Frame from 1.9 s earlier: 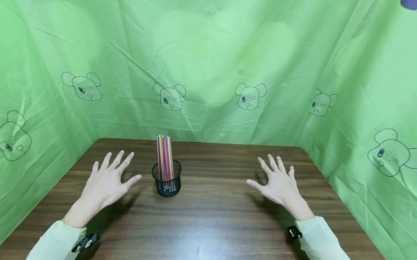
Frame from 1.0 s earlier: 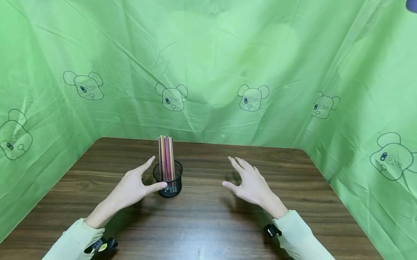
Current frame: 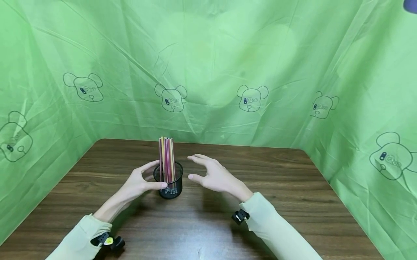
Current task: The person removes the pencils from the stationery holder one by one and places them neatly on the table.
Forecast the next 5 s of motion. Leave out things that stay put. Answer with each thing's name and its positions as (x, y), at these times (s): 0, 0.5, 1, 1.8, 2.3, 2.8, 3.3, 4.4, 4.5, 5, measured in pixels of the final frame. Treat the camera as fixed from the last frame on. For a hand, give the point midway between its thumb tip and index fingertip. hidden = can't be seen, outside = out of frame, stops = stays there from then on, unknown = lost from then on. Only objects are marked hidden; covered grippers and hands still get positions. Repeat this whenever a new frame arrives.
pink pencil: hidden hidden hidden (173, 162) (172, 163) (173, 163) (174, 163) (178, 155) (179, 154) (183, 142)
right hand: (186, 167) (176, 161) (172, 160) (168, 161) (166, 162) (168, 162) (168, 162) (174, 150) (174, 147) (179, 135)

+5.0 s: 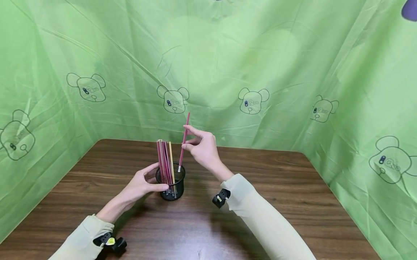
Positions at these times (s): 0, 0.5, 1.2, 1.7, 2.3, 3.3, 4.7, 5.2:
pink pencil: (184, 142) (196, 134) (212, 150) (212, 166) (211, 170) (206, 174) (200, 180) (199, 181)
right hand: (181, 135) (193, 127) (209, 145) (210, 159) (208, 164) (203, 169) (197, 175) (196, 177)

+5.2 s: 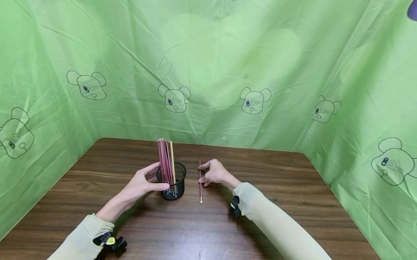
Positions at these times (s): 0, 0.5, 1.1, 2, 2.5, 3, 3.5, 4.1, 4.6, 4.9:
right hand: (197, 177) (198, 177) (198, 178) (197, 179) (199, 176) (201, 175) (196, 172) (185, 166) (174, 165) (170, 165)

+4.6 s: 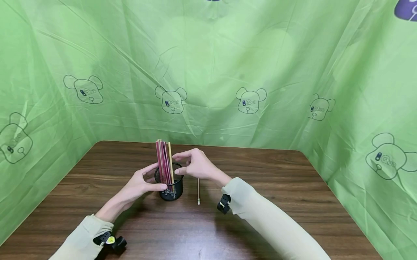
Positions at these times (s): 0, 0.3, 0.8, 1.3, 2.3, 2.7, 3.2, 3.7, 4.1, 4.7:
yellow pencil: (171, 167) (171, 167) (172, 167) (171, 167) (175, 158) (177, 156) (178, 151) (182, 143) (193, 139) (206, 152)
right hand: (172, 165) (168, 166) (166, 166) (166, 166) (170, 154) (172, 152) (173, 147) (178, 138) (189, 132) (201, 146)

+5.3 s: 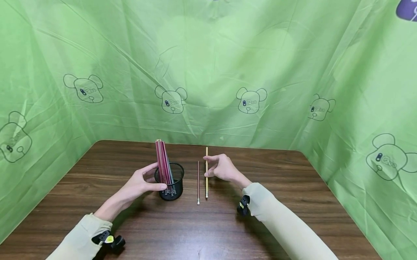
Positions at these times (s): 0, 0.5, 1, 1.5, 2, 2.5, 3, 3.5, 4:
yellow pencil: (207, 173) (206, 177) (206, 179) (205, 181) stops
right hand: (202, 168) (202, 173) (202, 175) (201, 176) stops

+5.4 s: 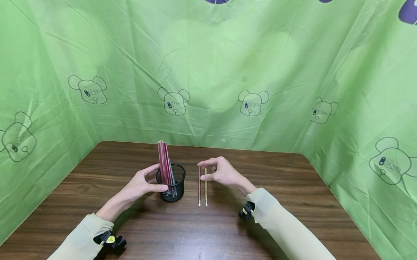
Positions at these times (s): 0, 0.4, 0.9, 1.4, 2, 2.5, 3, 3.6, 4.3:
light blue pencil: (171, 168) (171, 168) (171, 168) (171, 168) (173, 168) (174, 167) (174, 167) (176, 160) (180, 154)
right hand: (197, 173) (186, 169) (172, 164) (166, 164) (168, 164) (168, 165) (169, 163) (172, 154) (175, 149)

